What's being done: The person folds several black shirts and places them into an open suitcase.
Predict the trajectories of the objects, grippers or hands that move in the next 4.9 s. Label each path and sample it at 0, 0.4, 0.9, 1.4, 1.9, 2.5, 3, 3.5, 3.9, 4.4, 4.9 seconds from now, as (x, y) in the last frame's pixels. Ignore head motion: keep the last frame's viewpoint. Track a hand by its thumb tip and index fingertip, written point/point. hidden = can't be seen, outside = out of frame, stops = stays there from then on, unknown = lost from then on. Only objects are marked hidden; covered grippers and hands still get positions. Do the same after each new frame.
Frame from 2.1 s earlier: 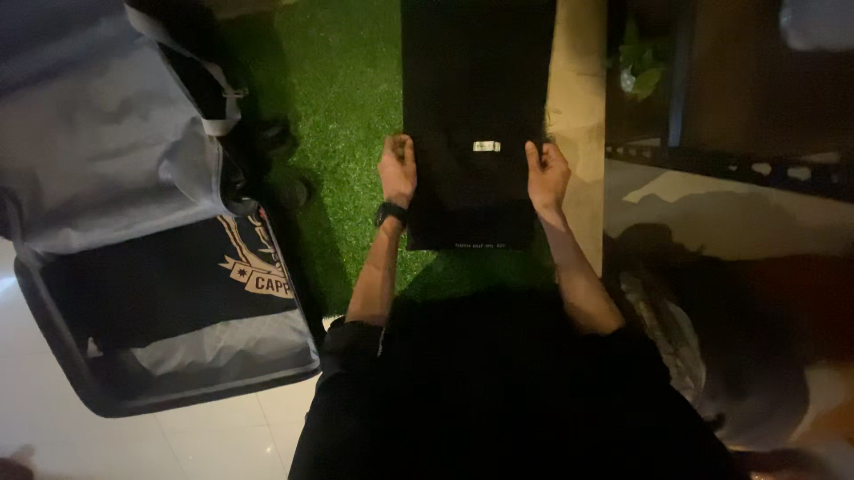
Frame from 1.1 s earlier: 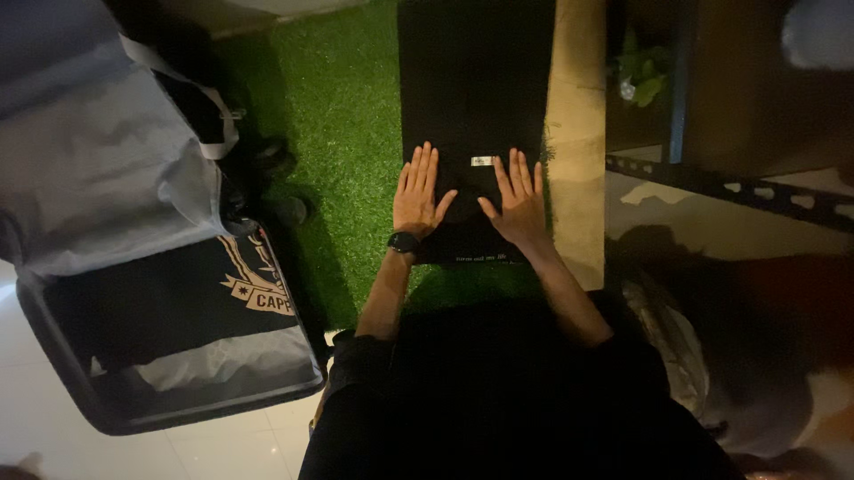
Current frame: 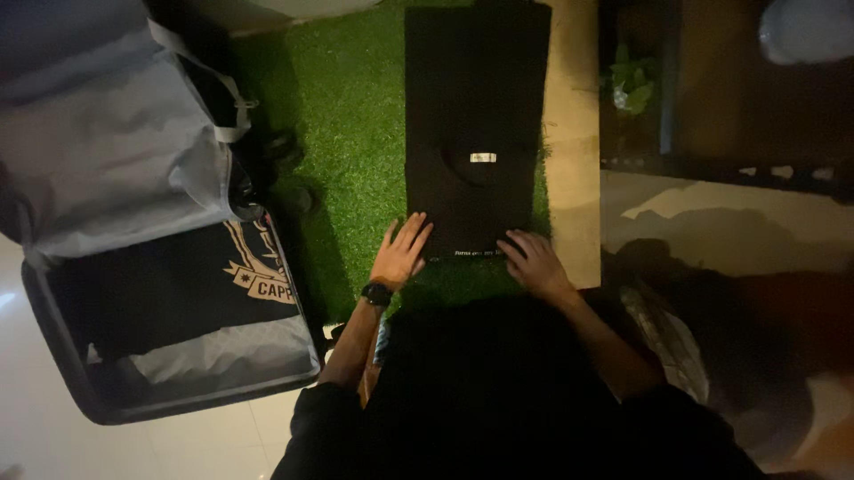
black T-shirt with white text: (474, 133) (471, 168) (481, 373) (439, 206) (442, 166) (442, 166) (447, 175) (444, 173) (444, 168) (442, 175) (440, 188)
left hand: (424, 263)/(432, 224) (419, 283)/(417, 257) (368, 343)/(351, 337) (383, 117)/(374, 125) (391, 68)/(374, 69) (394, 122)/(390, 109) (406, 153)/(387, 141) (397, 148)/(378, 137) (391, 154)/(370, 130) (401, 179)/(396, 161) (387, 195)/(388, 160)
right hand: (507, 264)/(500, 240) (517, 287)/(521, 272) (585, 390)/(598, 355) (502, 101)/(504, 91) (505, 56)/(522, 52) (493, 119)/(498, 109) (479, 172)/(518, 137) (482, 164)/(506, 142) (489, 159)/(508, 140) (481, 182)/(509, 133) (488, 195)/(501, 154)

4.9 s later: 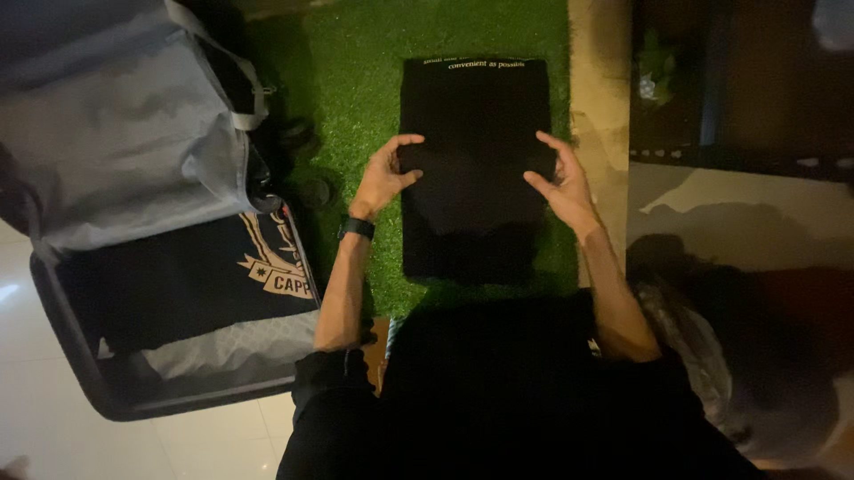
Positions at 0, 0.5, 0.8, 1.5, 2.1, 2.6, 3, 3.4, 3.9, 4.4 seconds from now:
black T-shirt with white text: (475, 171) (482, 223) (488, 232) (468, 169) (465, 164) (463, 156) stops
left hand: (420, 178)/(422, 142) (412, 213)/(408, 183) (409, 243)/(403, 218) (416, 120)/(383, 105) (404, 124)/(388, 130) (391, 109)/(391, 113) (401, 137)/(393, 143) (388, 151)/(378, 153) (395, 174)/(384, 176) (450, 134)/(446, 96)
right hand: (525, 177)/(539, 135) (553, 219)/(558, 187) (568, 244)/(572, 226) (515, 106)/(530, 91) (519, 137)/(537, 133) (528, 146)/(531, 163) (527, 157)/(528, 179) (525, 164)/(526, 186) (522, 169)/(532, 173) (450, 134)/(447, 97)

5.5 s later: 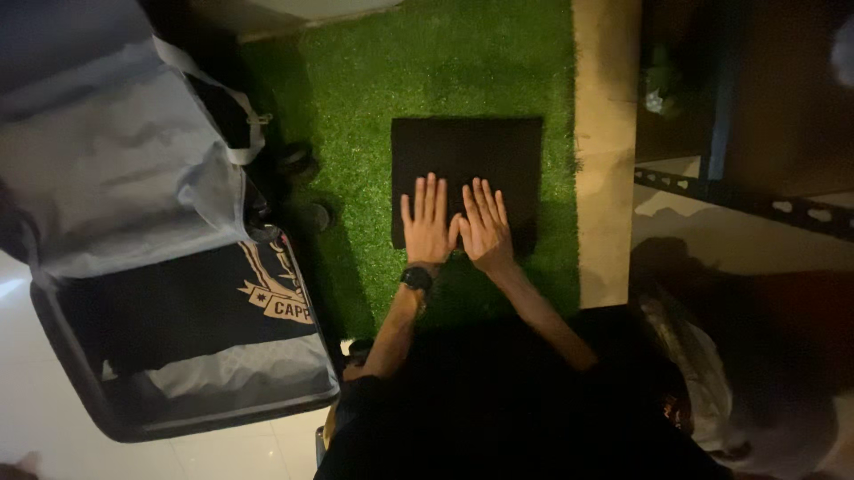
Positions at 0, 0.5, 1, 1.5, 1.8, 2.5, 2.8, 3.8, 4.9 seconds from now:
black T-shirt with white text: (466, 184) (465, 195) (462, 190) (469, 190) (463, 194) (448, 231) (450, 219) (452, 200) (467, 199)
left hand: (457, 212)/(447, 181) (435, 237)/(412, 198) (432, 140)/(423, 103) (424, 177)/(419, 139) (401, 232)/(414, 216) (409, 247)/(399, 230) (401, 179)/(392, 164) (427, 185)/(411, 150) (410, 190)/(402, 180)
right hand: (465, 216)/(470, 186) (495, 223)/(505, 194) (493, 155)/(502, 102) (516, 173)/(518, 134) (530, 246)/(525, 215) (482, 252)/(486, 237) (484, 179)/(495, 169) (466, 184)/(475, 147) (504, 186)/(514, 168)

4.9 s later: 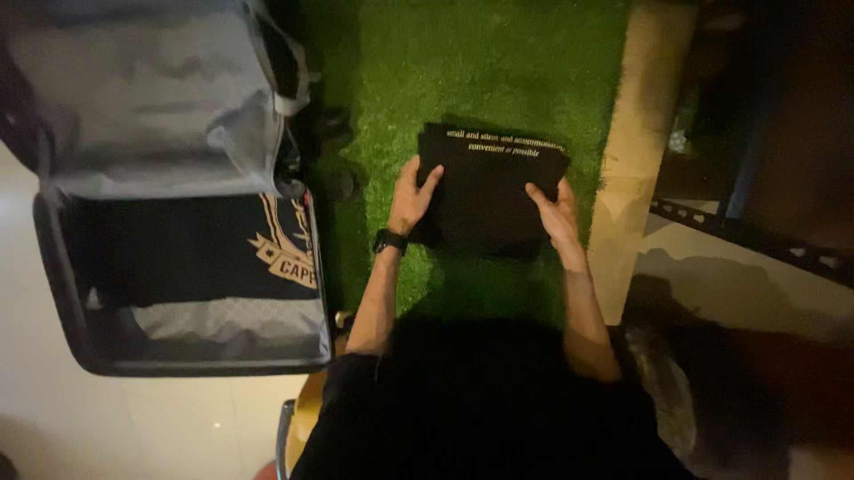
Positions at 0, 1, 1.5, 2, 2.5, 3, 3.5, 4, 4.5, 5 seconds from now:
black T-shirt with white text: (490, 191) (230, 290) (225, 260) (178, 282) (195, 276) (213, 270) (210, 270) (206, 272) (194, 276) (194, 275)
left hand: (438, 170)/(431, 160) (161, 281)/(161, 267) (165, 253)/(166, 240) (183, 264)/(165, 237) (193, 259)/(157, 225) (224, 281)/(201, 247) (221, 281)/(183, 245) (208, 260)/(176, 235) (198, 259)/(175, 234) (186, 255)/(153, 224)
right hand: (528, 186)/(540, 171) (293, 268)/(304, 243) (288, 234)/(317, 218) (204, 272)/(197, 242) (221, 257)/(240, 215) (231, 282)/(225, 248) (242, 267)/(266, 231) (242, 239)/(272, 210) (238, 241)/(234, 213) (234, 239)/(266, 212)

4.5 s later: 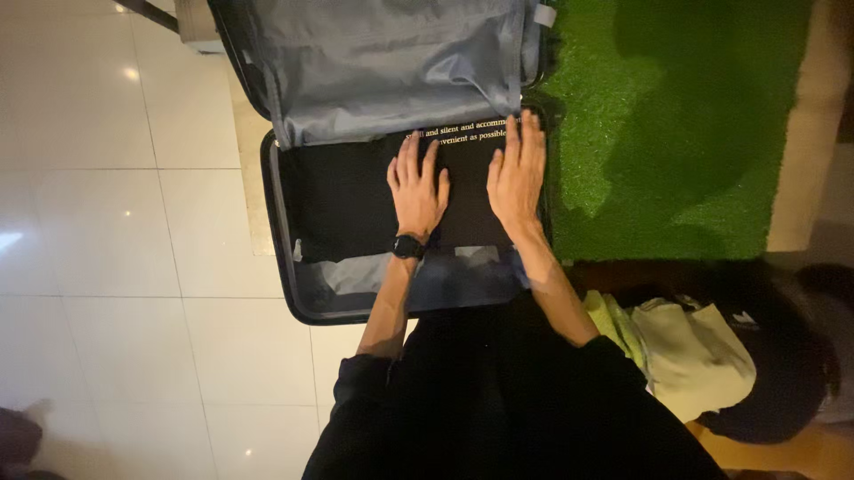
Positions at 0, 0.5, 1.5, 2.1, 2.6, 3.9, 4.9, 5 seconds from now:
black T-shirt with white text: (464, 183) (464, 183) (452, 181) (439, 182) (363, 47) stops
black Harley-Davidson T-shirt: (781, 353) (781, 353) (781, 353) (781, 353) (781, 353) (838, 399) outside outside
left hand: (444, 171)/(432, 140) (442, 164)/(421, 126) (424, 165)/(408, 129) (420, 172)/(405, 136) (470, 173)/(472, 162) (693, 312)/(711, 314) (797, 363)/(794, 356) (785, 391)/(806, 377)
right hand: (498, 149)/(515, 114) (484, 150)/(528, 119) (472, 153)/(514, 118) (448, 185)/(471, 146) (507, 206)/(506, 191) (708, 338)/(723, 344) (732, 378)/(749, 379) (746, 391)/(751, 394)

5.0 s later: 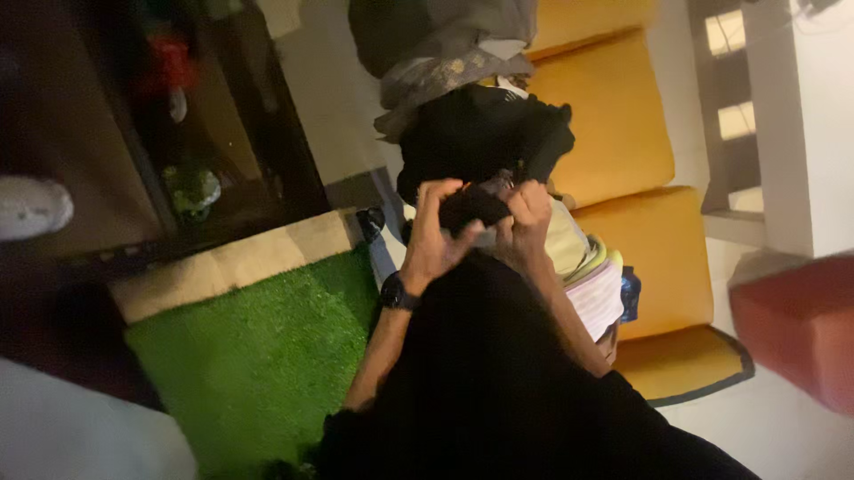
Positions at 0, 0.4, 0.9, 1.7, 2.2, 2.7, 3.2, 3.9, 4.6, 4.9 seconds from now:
black Harley-Davidson T-shirt: (478, 193) (452, 300) outside outside outside (131, 462) (131, 419) (171, 367) (194, 351) (197, 340)
left hand: (478, 222)/(455, 187) (435, 296)/(421, 264) (262, 470)/(238, 445) outside outside outside outside (318, 385)/(320, 387) (346, 383)/(354, 384) (360, 366)/(361, 372)
right hand: (499, 208)/(502, 196) (490, 294)/(466, 275) (277, 458)/(235, 440) outside (109, 414)/(109, 393) outside (48, 385)/(13, 386) (259, 271)/(261, 255) (266, 223)/(272, 218) (264, 194)/(282, 178)

